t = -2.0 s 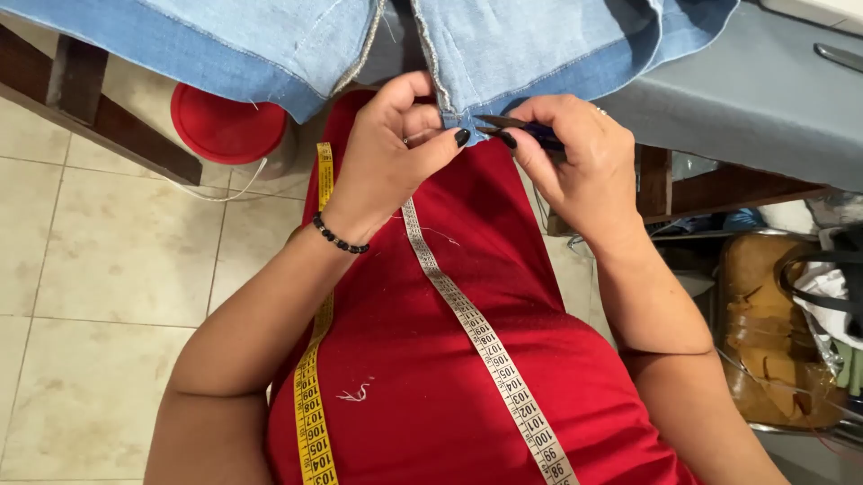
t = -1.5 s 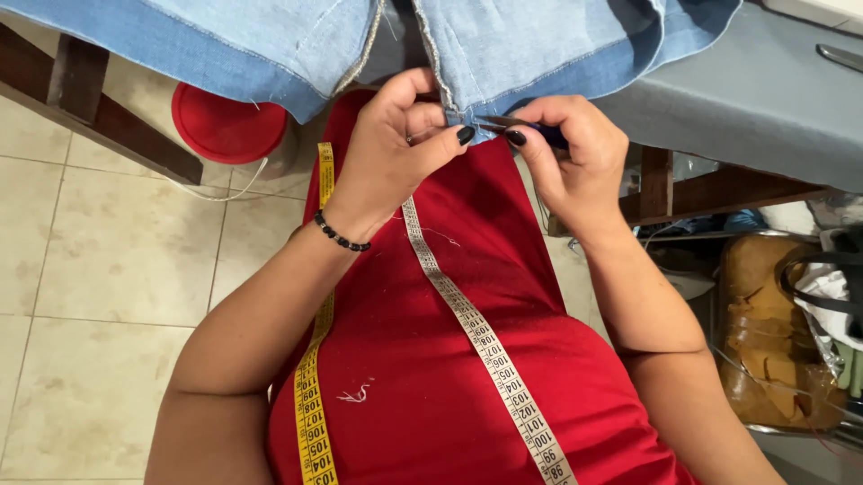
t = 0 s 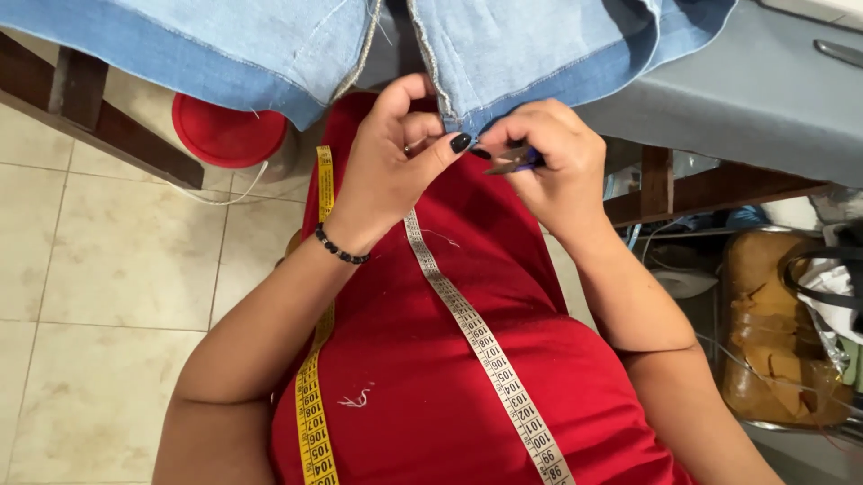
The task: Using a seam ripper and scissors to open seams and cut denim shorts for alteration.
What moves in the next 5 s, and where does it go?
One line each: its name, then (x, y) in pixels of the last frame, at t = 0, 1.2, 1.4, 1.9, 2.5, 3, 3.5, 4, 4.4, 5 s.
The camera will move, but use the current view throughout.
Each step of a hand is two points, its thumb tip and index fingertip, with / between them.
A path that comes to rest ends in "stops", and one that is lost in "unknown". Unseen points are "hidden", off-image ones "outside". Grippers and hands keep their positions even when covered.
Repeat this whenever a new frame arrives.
light blue denim shorts: (426, 35) (416, 34) (412, 39) (412, 40) (414, 40) (414, 41) (418, 42) (413, 20) outside outside
dark blue thread snips: (519, 162) (512, 134) (508, 138) (511, 137) (511, 137) (517, 154) (534, 156) (510, 204) (551, 148) outside
left hand: (466, 139)/(450, 88) (459, 137)/(451, 104) (454, 139)/(447, 102) (454, 140)/(443, 106) (456, 139)/(444, 103) (461, 134)/(441, 93) (464, 138)/(441, 96) (457, 137)/(425, 75) (462, 101)/(482, 108) outside
right hand: (494, 134)/(490, 144) (497, 138)/(504, 130) (494, 139)/(503, 139) (494, 139)/(507, 139) (494, 140)/(504, 139) (488, 142)/(485, 146) (501, 147)/(501, 131) (516, 179)/(495, 188) (564, 90)/(546, 96) outside

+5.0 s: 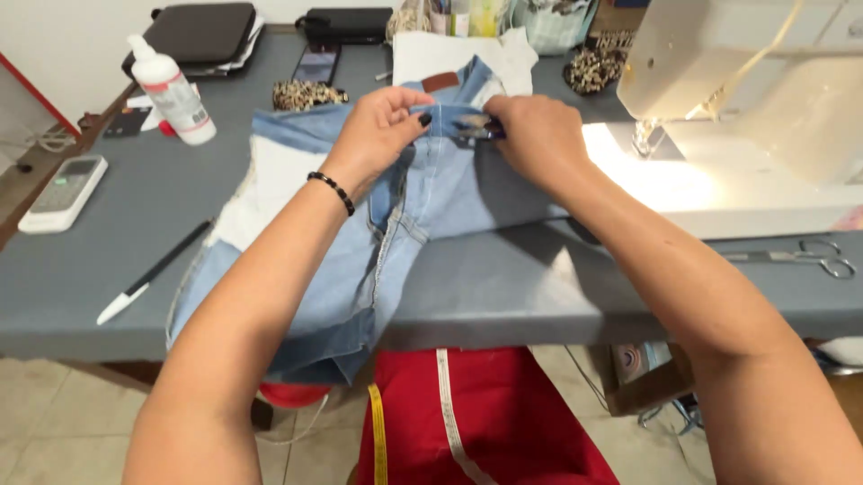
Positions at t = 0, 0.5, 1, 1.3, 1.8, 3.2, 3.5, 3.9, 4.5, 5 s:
light blue denim shorts: (384, 216) (391, 143) (398, 127) (400, 131) stops
dark blue thread snips: (483, 131) (492, 76) (489, 80) (486, 83) stops
left hand: (431, 121)/(435, 107) (441, 84)/(444, 51) (443, 67)/(448, 49) (437, 67)/(449, 48) stops
right hand: (504, 135)/(494, 125) (453, 73)/(453, 60) (480, 84)/(477, 87) (474, 86)/(476, 94) stops

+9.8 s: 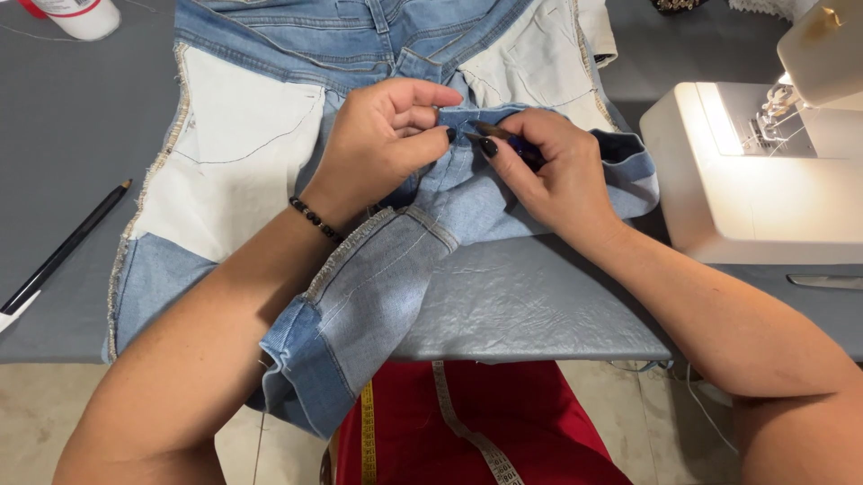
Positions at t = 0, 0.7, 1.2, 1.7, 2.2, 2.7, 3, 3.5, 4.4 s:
dark blue thread snips: (507, 139) (508, 140) (507, 140) (507, 141) (506, 140) (508, 142) (502, 151) (503, 146) (498, 159)
left hand: (444, 134)/(460, 103) (451, 116)/(462, 108) (453, 115)/(465, 108) (452, 116)/(464, 107) (454, 120)/(466, 109) (438, 136)/(461, 109) (436, 139)/(458, 103) (441, 142)/(462, 105) (437, 131)/(464, 97)
right hand: (491, 141)/(496, 149) (497, 144)/(498, 150) (495, 140)/(500, 151) (492, 140)/(499, 152) (494, 141)/(498, 152) (496, 144)/(498, 152) (487, 153)/(491, 161) (489, 147)/(492, 157) (460, 159)/(463, 130)

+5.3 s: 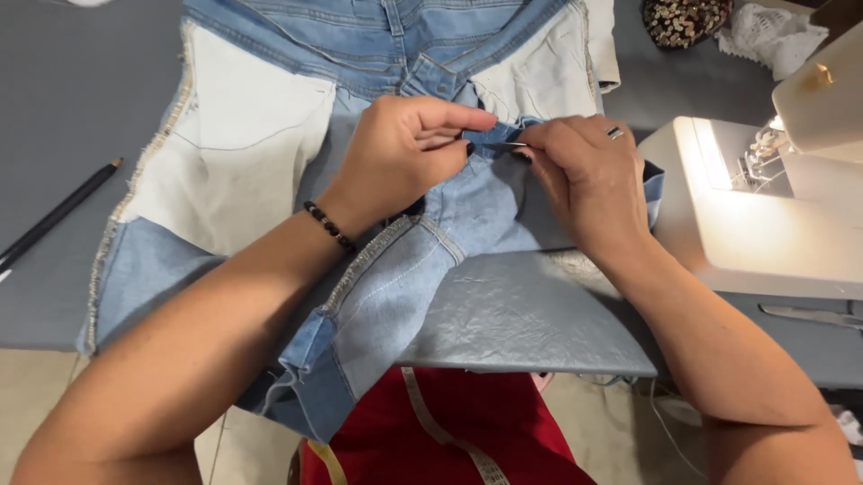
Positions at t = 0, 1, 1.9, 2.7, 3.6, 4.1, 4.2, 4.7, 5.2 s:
dark blue thread snips: (514, 147) (507, 152) (509, 150) (509, 154) (491, 174) (520, 148) (521, 147) (520, 146) (503, 167)
left hand: (455, 148)/(482, 119) (466, 155)/(498, 138) (462, 157)/(497, 133) stops
right hand: (516, 145)/(520, 141) (526, 154)/(524, 156) (521, 153)/(521, 154) (518, 158)/(524, 157) (505, 169)/(508, 170) (526, 149)/(532, 146) (526, 148)/(531, 146) (524, 148)/(529, 146) (515, 166)/(512, 165)

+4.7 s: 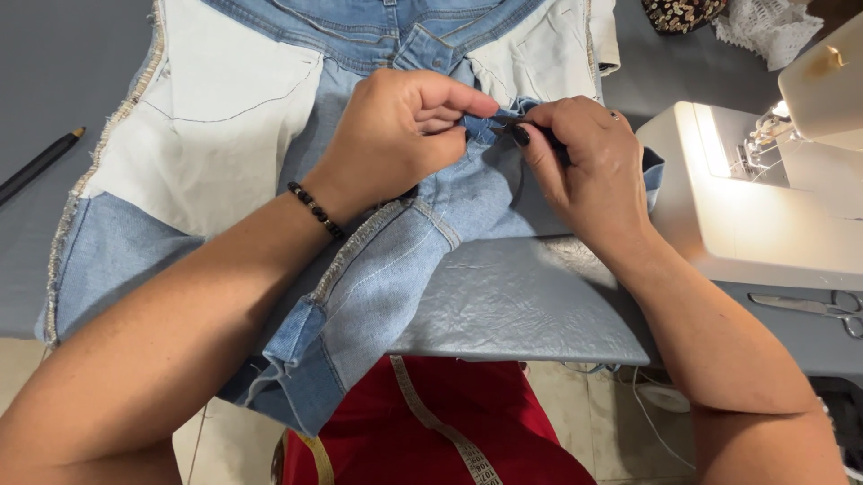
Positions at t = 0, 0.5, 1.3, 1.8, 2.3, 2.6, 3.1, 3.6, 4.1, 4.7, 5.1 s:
dark blue thread snips: (520, 125) (503, 146) (524, 128) (524, 128) (525, 128) (520, 129) (525, 127) (525, 127) (526, 126) (501, 121) (526, 122)
left hand: (453, 134)/(496, 109) (454, 137)/(495, 108) (453, 138)/(497, 109) (452, 136)/(495, 108) (453, 136)/(497, 111) (453, 138)/(494, 107) (453, 134)/(494, 105) (453, 136)/(495, 108) (456, 132)/(494, 98) (453, 131)/(487, 91) (447, 125)/(484, 73)
right hand: (525, 127)/(529, 126) (515, 145)/(512, 145) (524, 130)/(530, 127) (526, 131)/(529, 130) (524, 129)/(528, 129) (522, 131)/(525, 131) (527, 128)/(528, 128) (524, 126)/(526, 127) (526, 127)/(527, 125) (517, 125)/(512, 113) (517, 134)/(527, 100)

